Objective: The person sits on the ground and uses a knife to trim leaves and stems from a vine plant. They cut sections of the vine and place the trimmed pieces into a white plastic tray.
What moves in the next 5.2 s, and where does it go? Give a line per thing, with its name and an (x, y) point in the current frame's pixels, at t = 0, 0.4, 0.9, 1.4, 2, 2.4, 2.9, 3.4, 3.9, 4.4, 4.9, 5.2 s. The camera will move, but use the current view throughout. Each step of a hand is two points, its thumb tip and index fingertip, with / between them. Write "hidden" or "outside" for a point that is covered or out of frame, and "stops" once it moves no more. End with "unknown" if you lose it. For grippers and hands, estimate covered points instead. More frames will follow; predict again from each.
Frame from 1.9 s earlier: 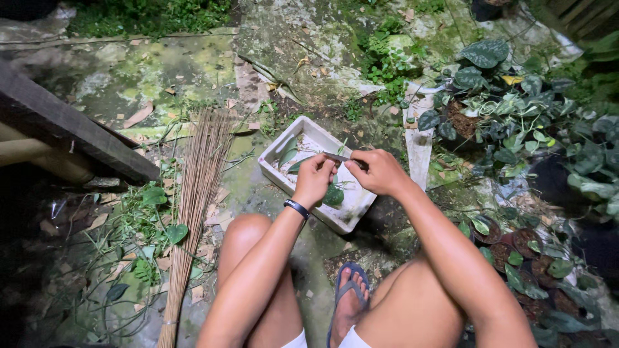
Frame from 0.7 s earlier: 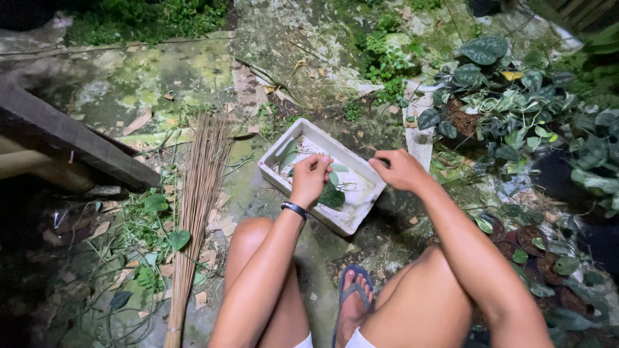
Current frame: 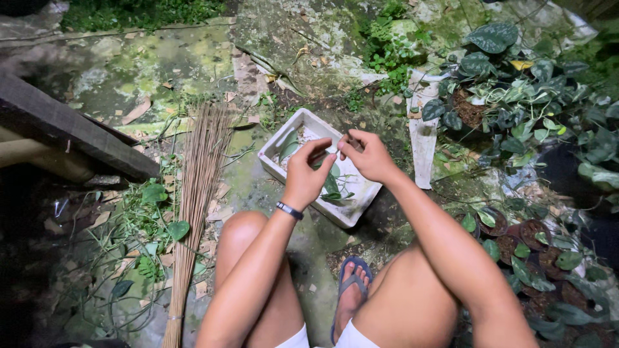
small knife with brown handle: (352, 144) (368, 128) (368, 129) (367, 125) (327, 164) (336, 151) (324, 162) (319, 168) (319, 170) (323, 167) (282, 167) (217, 179)
long green vine with leaves: (327, 159) (307, 179) (306, 175) (305, 167) (304, 176) (305, 177) (304, 177) (303, 179) (303, 180) (303, 181) (261, 197) (203, 216)
light green leaf cutting: hidden (306, 167) (309, 170) (301, 157) (288, 168) (293, 173) (286, 170) (285, 173) (289, 173) (291, 174) (250, 180) (186, 201)
bare green stem piece: hidden hidden (336, 145) (332, 134) (317, 137) (323, 142) (319, 130) (322, 131) (325, 133) (325, 131) (277, 125) (199, 148)
left hand: (332, 156)/(329, 141) (273, 166)/(276, 146) (307, 179)/(305, 169) (314, 168)/(313, 165) (309, 164)/(311, 163) (315, 168)/(316, 170) (308, 165)/(310, 167) (308, 169)/(313, 167) (309, 171)/(313, 173) (312, 172)/(313, 177) (270, 176)/(273, 178) (205, 188)/(212, 193)
right hand: (340, 145)/(341, 150) (357, 127)/(353, 130) (357, 126)/(353, 129) (359, 122)/(351, 126) (325, 168)/(329, 165) (320, 163)/(324, 161) (324, 168)/(328, 165) (322, 172)/(330, 166) (323, 175)/(332, 170) (330, 172)/(339, 167) (291, 171)/(299, 163) (226, 180)/(233, 172)

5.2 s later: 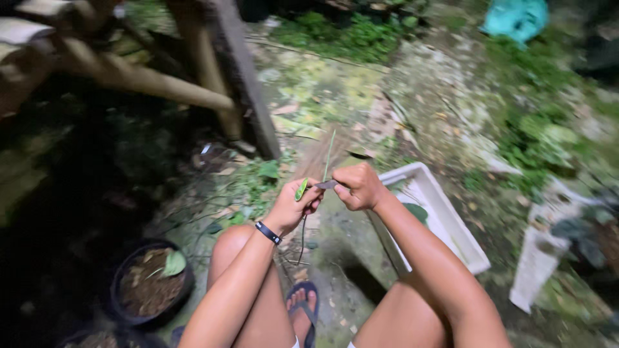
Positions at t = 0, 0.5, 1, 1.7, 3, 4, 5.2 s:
small knife with brown handle: (331, 184) (307, 174) (364, 172) (475, 202) (415, 196) stops
long green vine with leaves: (308, 208) (262, 216) (326, 213) (428, 220) (387, 193) (388, 199) (388, 203)
light green leaf cutting: (301, 189) (251, 193) (326, 178) (427, 206) (394, 157) (396, 164) (397, 166)
left hand: (320, 186)/(322, 193) (269, 185)/(272, 182) (341, 193)/(336, 172) (433, 222)/(431, 207) (397, 184)/(401, 183) (397, 192)/(402, 187) (401, 195)/(405, 196)
right hand: (337, 187)/(345, 183) (296, 177)/(306, 177) (347, 187)/(347, 188) (448, 211)/(449, 213) (417, 206)/(423, 200) (417, 203)/(428, 202) (415, 204)/(426, 205)

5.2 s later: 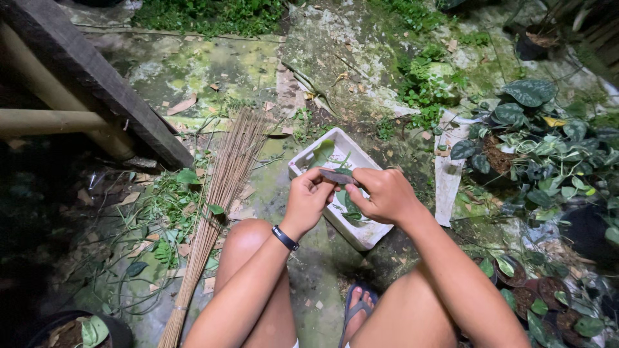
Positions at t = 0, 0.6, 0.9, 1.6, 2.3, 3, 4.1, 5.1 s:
small knife with brown handle: (342, 179) (342, 179) (348, 177) (371, 168) (374, 173) (396, 171) (491, 154) (513, 190)
long green vine with leaves: (324, 190) (325, 190) (329, 188) (356, 184) (357, 188) (368, 176) (358, 181) (351, 213)
light green leaf cutting: (324, 151) (329, 150) (338, 149) (361, 147) (362, 157) (360, 192) stops
left hand: (334, 179)/(338, 180) (336, 179)/(340, 181) (342, 177)/(345, 179) (362, 170)/(365, 173) (365, 174)/(369, 176) (367, 172)/(370, 167) (260, 186)/(267, 174) (279, 182)/(283, 182)
right hand: (348, 188)/(359, 186) (349, 187)/(359, 185) (353, 186)/(363, 184) (373, 176)/(375, 177) (376, 180)/(379, 181) (385, 173)/(385, 171) (464, 155)/(460, 157) (501, 180)/(496, 187)

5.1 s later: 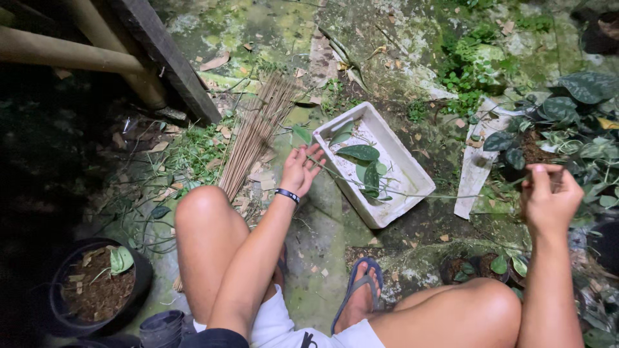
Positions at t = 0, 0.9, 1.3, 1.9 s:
small knife with brown handle: (551, 180) (409, 173) (402, 164) (415, 170)
long green vine with leaves: (372, 188) (338, 162) (350, 172) (364, 170)
left hand: (301, 149)/(306, 150) (362, 165)/(367, 165) (378, 182)/(378, 177) (355, 177)/(358, 163)
right hand: (540, 169)/(533, 175) (391, 181)/(388, 166) (393, 178)/(391, 170) (421, 181)/(414, 171)

